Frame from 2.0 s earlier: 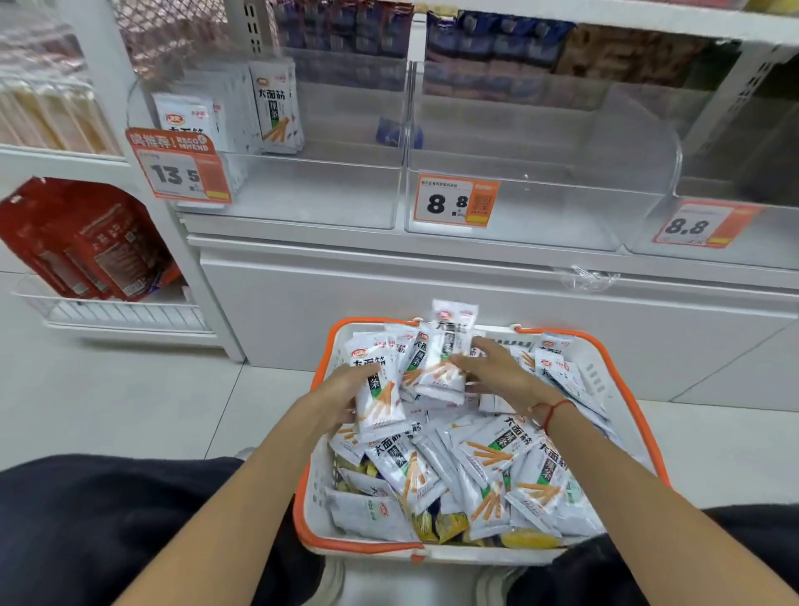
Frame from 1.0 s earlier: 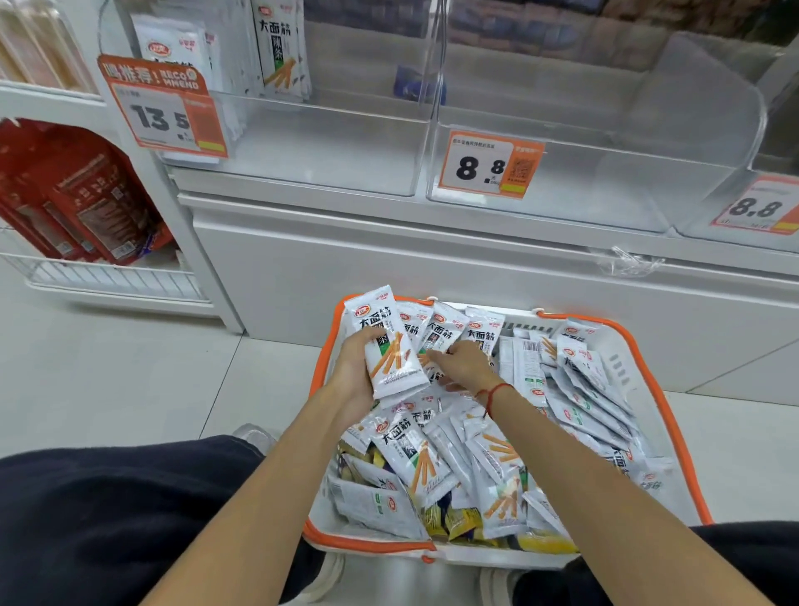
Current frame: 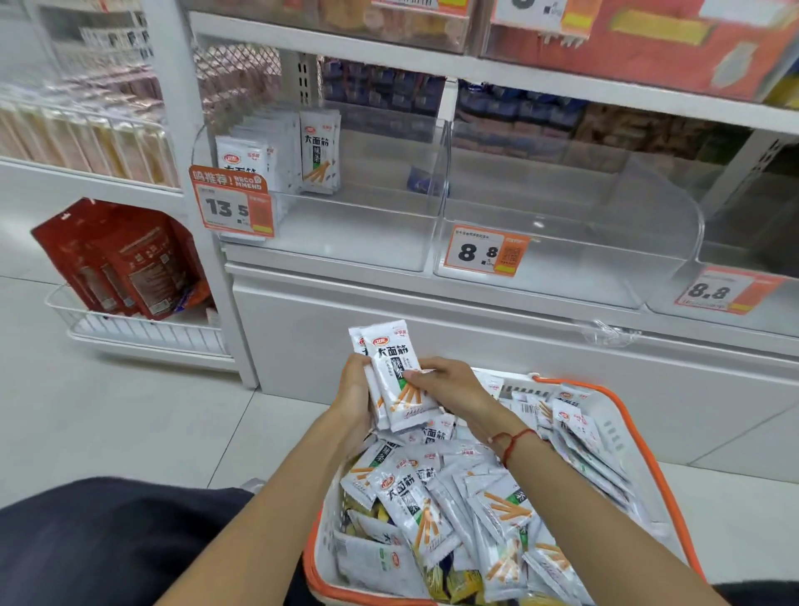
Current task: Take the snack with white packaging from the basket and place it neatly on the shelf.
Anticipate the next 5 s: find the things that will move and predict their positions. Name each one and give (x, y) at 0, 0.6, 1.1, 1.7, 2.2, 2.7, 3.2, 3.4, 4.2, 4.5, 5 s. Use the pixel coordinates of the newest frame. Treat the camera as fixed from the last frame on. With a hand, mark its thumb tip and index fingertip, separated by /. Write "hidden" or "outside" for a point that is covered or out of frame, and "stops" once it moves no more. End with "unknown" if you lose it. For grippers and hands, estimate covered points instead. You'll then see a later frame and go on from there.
stack of white snack packets: (395, 374) (369, 246) (332, 129) (322, 162) (321, 161) (320, 163) (321, 158) (320, 153) (311, 159) stops
left hand: (367, 361)/(397, 364) (359, 231)/(386, 239) (318, 119)/(326, 132) (319, 169)/(320, 173) (316, 151)/(327, 152) (303, 158)/(318, 98) (300, 158)/(310, 102) (300, 152)/(304, 92) (362, 329)/(370, 328) (382, 406)/(390, 410) (417, 419)/(394, 403)
right hand: (405, 372)/(404, 367) (376, 249)/(364, 241) (333, 126)/(323, 131) (326, 169)/(333, 168) (317, 167)/(334, 157) (311, 175)/(323, 172) (314, 175)/(318, 154) (314, 174)/(323, 154) (415, 325)/(416, 328) (448, 433)/(441, 430) (431, 425)/(440, 407)

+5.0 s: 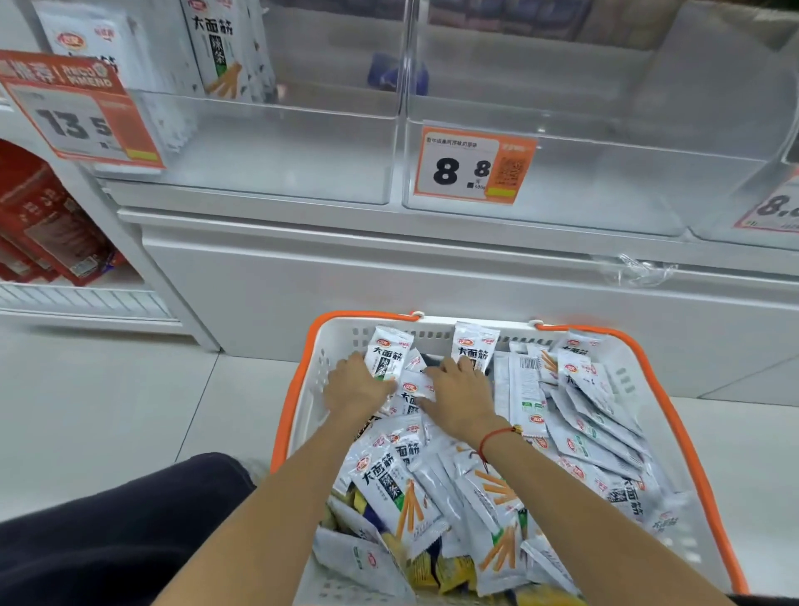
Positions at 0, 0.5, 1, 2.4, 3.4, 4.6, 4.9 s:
stack of white snack packets: (387, 359) (369, 332) (407, 386) (333, 397) (382, 394) (300, 371) (296, 373)
left hand: (398, 385)/(372, 366) (356, 339)/(364, 331) (399, 349)/(393, 357) (318, 394)/(324, 376) (387, 402)/(400, 411) (301, 370)/(317, 367) (296, 370)/(310, 370)
right hand: (415, 392)/(426, 368) (423, 377)/(416, 363) (412, 362)/(420, 337) (405, 359)/(414, 383) (391, 353)/(381, 355) (363, 452)/(412, 443) (370, 476)/(384, 427)

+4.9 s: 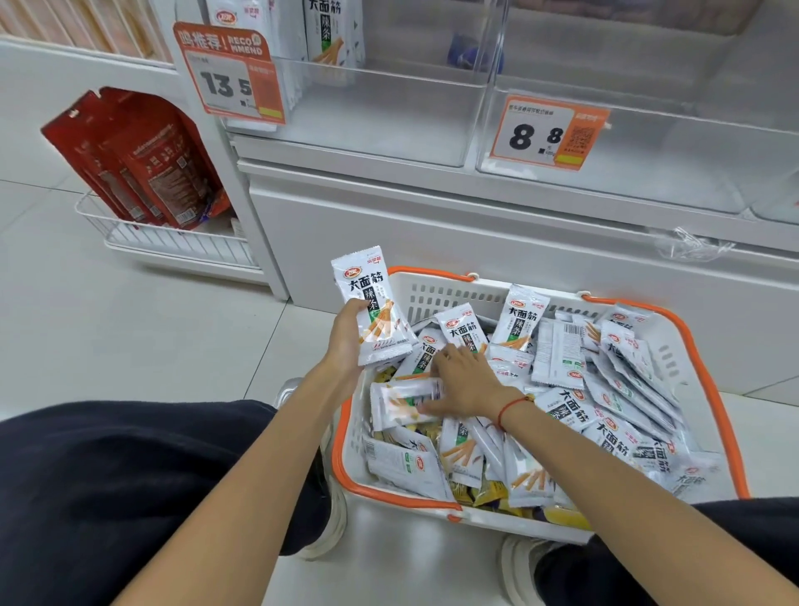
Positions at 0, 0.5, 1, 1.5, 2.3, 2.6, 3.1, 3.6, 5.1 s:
stack of white snack packets: (372, 305) (393, 299) (434, 326) (386, 178) (353, 54) outside (342, 24) (331, 30) (321, 30)
left hand: (371, 303)/(383, 303) (392, 298)/(395, 288) (442, 305)/(451, 319) (389, 166)/(409, 183) (359, 23)/(358, 60) outside (332, 33)/(342, 46) (319, 40)/(320, 51) (387, 258)/(394, 245)
right hand: (421, 406)/(434, 370) (448, 350)/(436, 349) (429, 286)/(427, 249) (403, 190)/(402, 218) (364, 77)/(354, 77) outside (334, 41)/(333, 26) (328, 64)/(342, 65) (446, 242)/(432, 244)

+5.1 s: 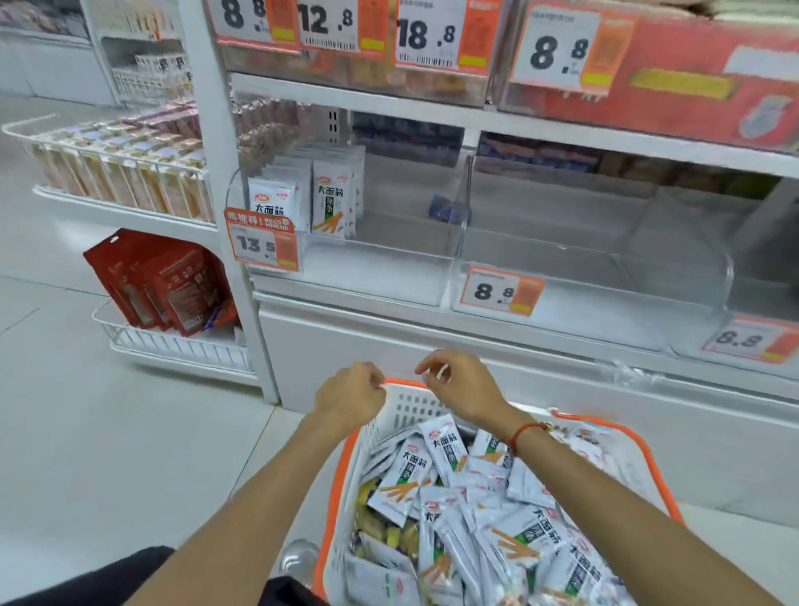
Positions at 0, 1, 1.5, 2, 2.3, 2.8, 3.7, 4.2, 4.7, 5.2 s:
stack of white snack packets: (403, 479) (412, 478) (396, 465) (423, 455) (400, 448) (427, 480) (384, 445) (409, 435) (397, 443) (392, 430)
left hand: (376, 385)/(382, 372) (401, 483)/(396, 465) (394, 485)/(399, 474) (425, 439)/(419, 443) (391, 426)/(389, 435) (419, 427)/(428, 456) (375, 433)/(387, 428) (399, 418)/(409, 421) (397, 437)/(407, 436) (394, 430)/(398, 426)
right hand: (426, 374)/(415, 375) (452, 503)/(469, 492) (455, 500)/(455, 503) (443, 438)/(440, 440) (445, 451)/(434, 428) (423, 466)/(426, 415) (429, 498)/(432, 485) (409, 422)/(417, 409) (437, 475)/(464, 447) (429, 414)/(461, 402)

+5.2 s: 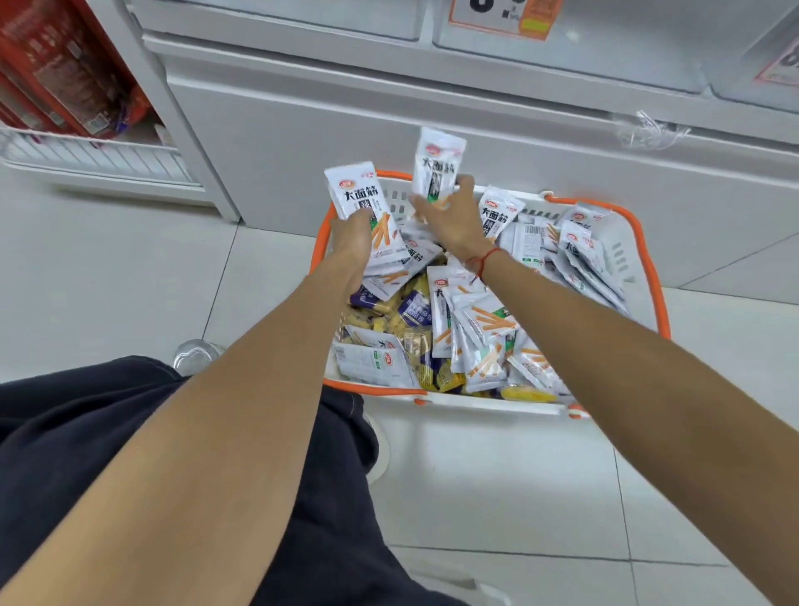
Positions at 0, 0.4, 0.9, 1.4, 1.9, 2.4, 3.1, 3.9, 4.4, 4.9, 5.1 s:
stack of white snack packets: (367, 217) (385, 117) outside outside outside outside outside outside stops
left hand: (369, 216)/(373, 214) (361, 128)/(402, 132) outside outside outside outside outside (281, 71)/(305, 60) (362, 186)/(375, 179) (440, 286)/(434, 278) (446, 276)/(435, 278)
right hand: (409, 196)/(445, 184) (398, 98)/(406, 100) outside outside outside outside outside (376, 109)/(360, 107) (417, 206)/(403, 208) (462, 282)/(454, 259) (459, 274)/(460, 269)

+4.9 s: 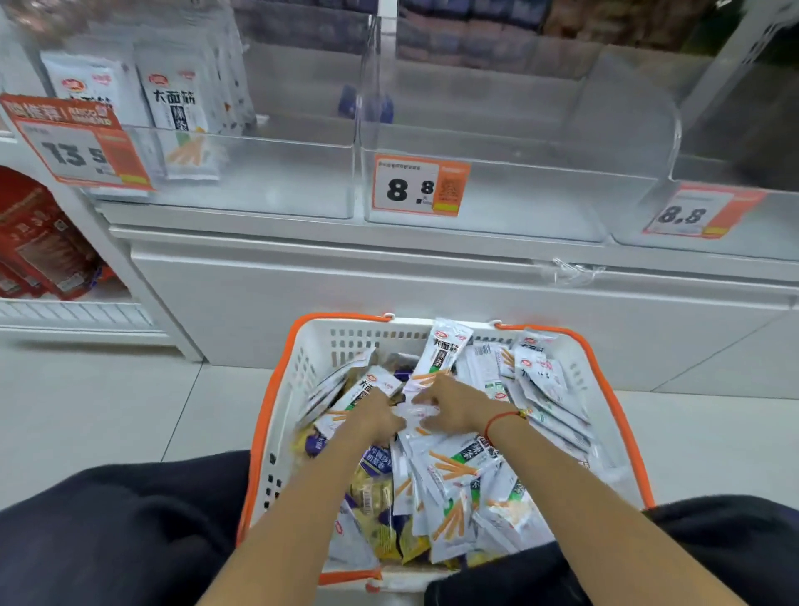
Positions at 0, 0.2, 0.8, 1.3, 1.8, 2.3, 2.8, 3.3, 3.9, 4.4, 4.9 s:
stack of white snack packets: (416, 419) (415, 422) (360, 389) (363, 407) (349, 402) (371, 413) (327, 387) (321, 410) (327, 391) (269, 281) (165, 33)
left hand: (400, 424)/(391, 419) (403, 414)/(392, 419) (360, 400)/(363, 385) (361, 411)/(363, 391) (342, 399)/(350, 383) (383, 411)/(378, 378) (333, 388)/(332, 384) (322, 410)/(332, 407) (299, 376)/(319, 376) (246, 264)/(282, 279) (148, 36)/(168, 47)
right hand: (420, 420)/(413, 393) (417, 412)/(419, 404) (417, 360)/(408, 352) (444, 455)/(470, 410) (396, 399)/(389, 378) (386, 383)/(381, 368) (414, 482)/(449, 475) (401, 416)/(404, 410) (326, 389)/(312, 392) (270, 283)/(260, 279) (173, 55)/(177, 12)

